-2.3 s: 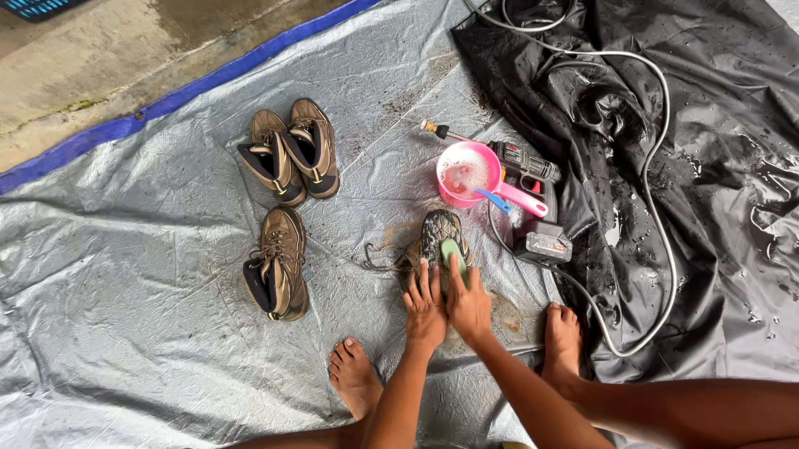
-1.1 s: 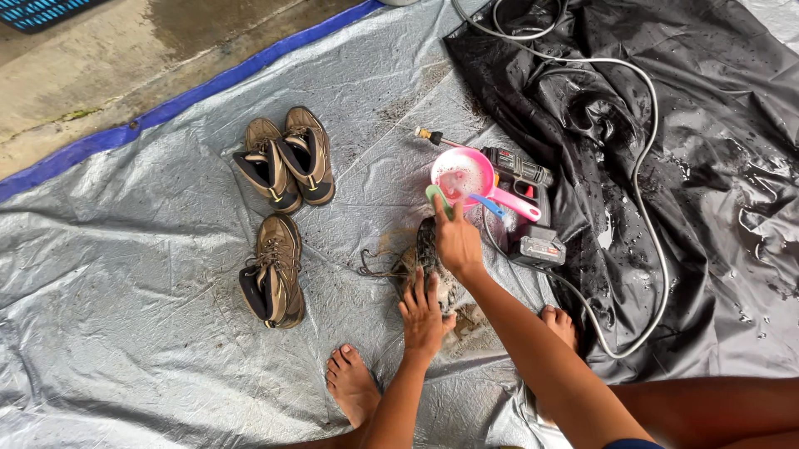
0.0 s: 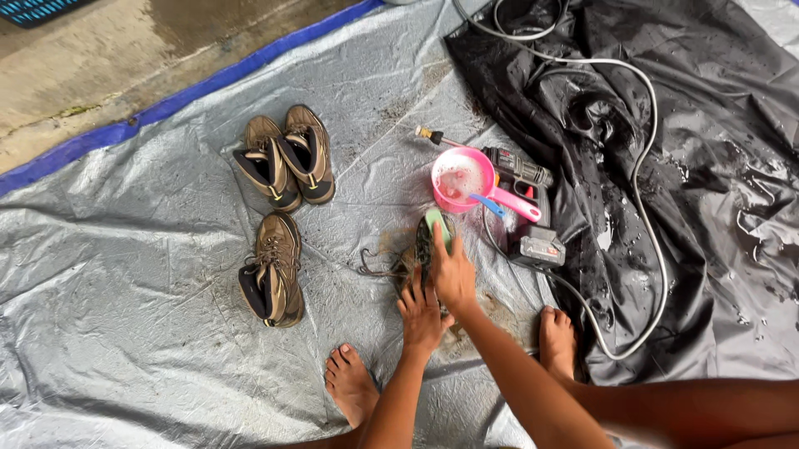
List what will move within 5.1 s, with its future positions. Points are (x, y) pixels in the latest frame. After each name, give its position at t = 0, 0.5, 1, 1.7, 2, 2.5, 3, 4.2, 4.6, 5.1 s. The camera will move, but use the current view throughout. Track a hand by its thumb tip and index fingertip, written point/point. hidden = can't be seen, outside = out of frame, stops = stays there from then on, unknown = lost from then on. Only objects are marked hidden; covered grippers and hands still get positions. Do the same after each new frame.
green scrub brush: (437, 226) (443, 241) (460, 215) (437, 233) (430, 219) (444, 255) (437, 230) (443, 260) (425, 223) (434, 232)
left hand: (452, 317)/(430, 272) (447, 322)/(431, 274) (454, 317)/(436, 277) (451, 321)/(435, 284) (453, 318)/(435, 287) (450, 318)/(434, 290) (449, 314)/(432, 281) (444, 316)/(432, 287) (450, 310)/(431, 278) (450, 314)/(432, 279)
right hand: (440, 250)/(435, 220) (446, 264)/(442, 236) (456, 243)/(459, 212) (445, 258)/(435, 230) (437, 245)/(427, 214) (445, 276)/(440, 252) (440, 254)/(434, 226) (441, 282)/(437, 256) (423, 249)/(421, 219) (438, 251)/(429, 225)

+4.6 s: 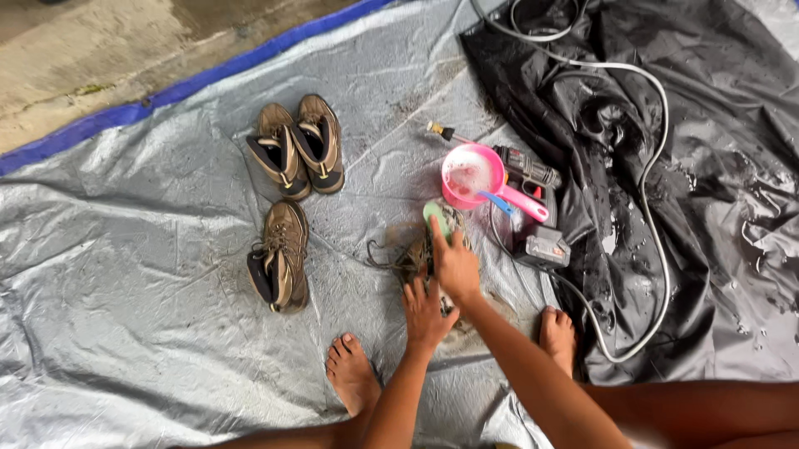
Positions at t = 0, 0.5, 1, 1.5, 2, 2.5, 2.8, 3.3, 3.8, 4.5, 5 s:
green scrub brush: (436, 220) (444, 229) (444, 269) (435, 212) (445, 250) (458, 254) (459, 255) (462, 248) (461, 221) (458, 254) (452, 248)
right hand: (432, 246)/(432, 215) (446, 248)/(440, 222) (447, 292)/(440, 266) (440, 231)/(431, 205) (451, 272)/(439, 247) (458, 276)/(456, 248) (456, 272)/(456, 247) (456, 268)/(459, 242) (456, 239)/(459, 212) (454, 271)/(454, 246) (445, 269)/(448, 239)

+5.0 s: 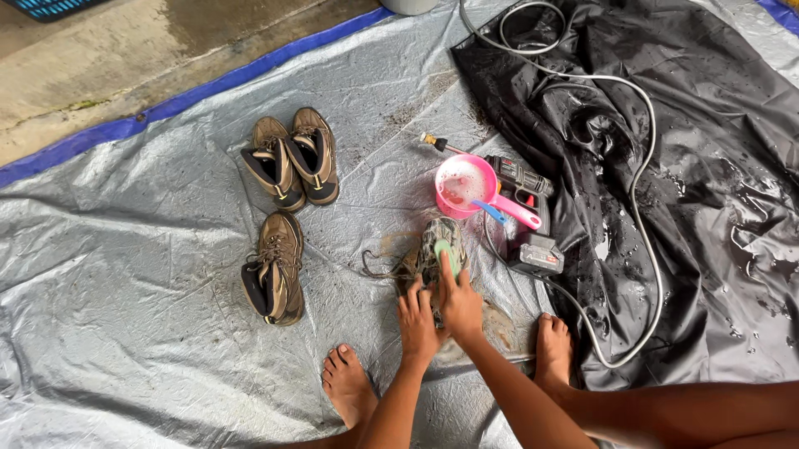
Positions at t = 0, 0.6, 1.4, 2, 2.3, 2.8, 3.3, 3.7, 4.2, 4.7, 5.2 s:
green scrub brush: (446, 257) (438, 216) (453, 211) (439, 266) (442, 214) (441, 280) (444, 205) (441, 271) (455, 211) (453, 244) (470, 215)
left hand: (450, 324)/(432, 296) (450, 324)/(429, 298) (423, 311)/(422, 262) (432, 302)/(426, 271) (437, 304)/(427, 267) (436, 301)/(428, 275) (439, 303)/(429, 269) (438, 301)/(428, 273) (440, 304)/(430, 268) (440, 305)/(430, 269) (442, 306)/(435, 272)
right hand: (440, 278)/(441, 249) (436, 235)/(432, 208) (449, 230)/(450, 206) (441, 288)/(439, 260) (442, 231)/(439, 204) (437, 301)/(438, 275) (447, 225)/(443, 198) (441, 293)/(438, 265) (450, 233)/(451, 204) (450, 264)/(453, 237) (462, 238)/(467, 211)

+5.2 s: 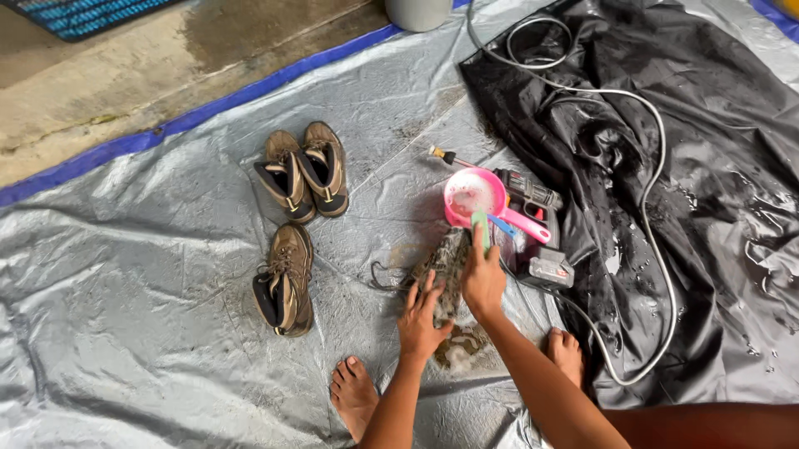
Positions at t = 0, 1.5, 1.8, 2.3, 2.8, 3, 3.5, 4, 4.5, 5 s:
green scrub brush: (479, 228) (456, 222) (455, 240) (450, 256) (446, 268) (448, 289) (455, 234) (461, 259) (466, 268) (475, 216)
right hand: (471, 251)/(476, 225) (457, 239)/(452, 214) (454, 261)/(451, 235) (454, 276)/(444, 251) (452, 292)/(442, 262) (452, 312)/(443, 285) (460, 256)/(453, 227) (463, 281)/(458, 251) (461, 291)/(464, 262) (468, 236)/(469, 210)

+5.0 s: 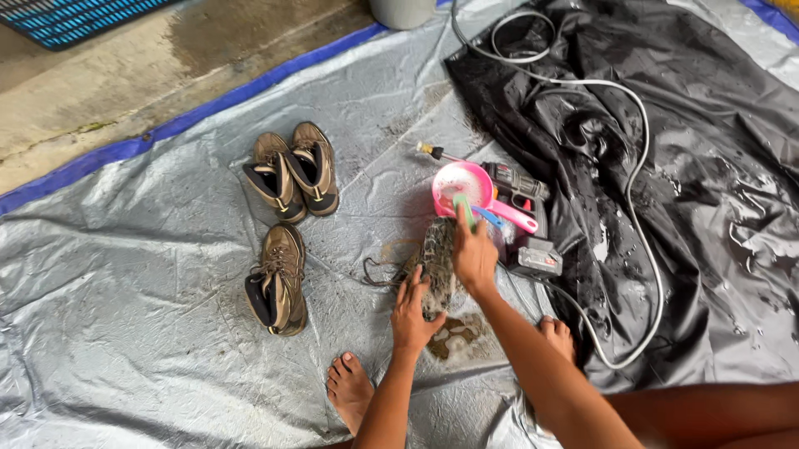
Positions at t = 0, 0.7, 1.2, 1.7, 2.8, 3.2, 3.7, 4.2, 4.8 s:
green scrub brush: (463, 210) (459, 263) (456, 235) (457, 222) (441, 210) (439, 286) (454, 216) (448, 274) (463, 240)
right hand: (457, 229)/(457, 204) (459, 285)/(456, 257) (454, 262)/(452, 228) (453, 239)/(452, 214) (443, 232)/(434, 203) (444, 312)/(433, 281) (457, 239)/(451, 210) (452, 298)/(446, 272) (458, 262)/(460, 234)

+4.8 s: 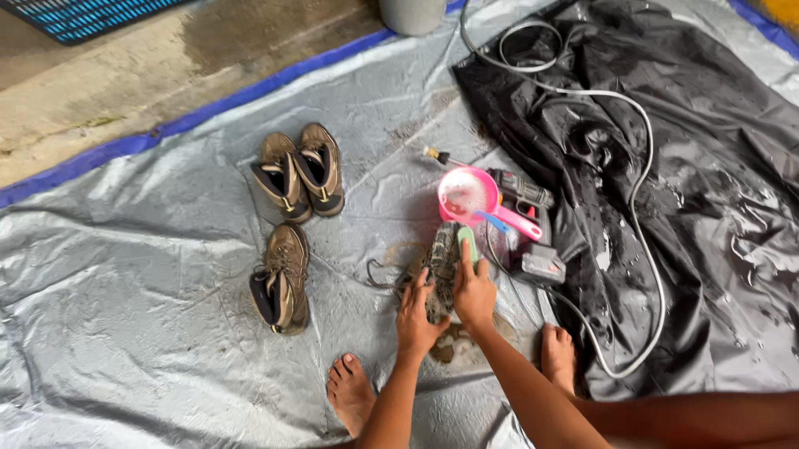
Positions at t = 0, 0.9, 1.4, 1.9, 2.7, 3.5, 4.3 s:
green scrub brush: (467, 244) (461, 246) (458, 257) (452, 273) (459, 245) (464, 224) (464, 220)
right hand: (462, 266)/(464, 238) (459, 267)/(461, 240) (455, 278)/(458, 251) (449, 294)/(452, 267) (456, 267)/(461, 239) (460, 246)/(465, 219) (460, 241)/(464, 215)

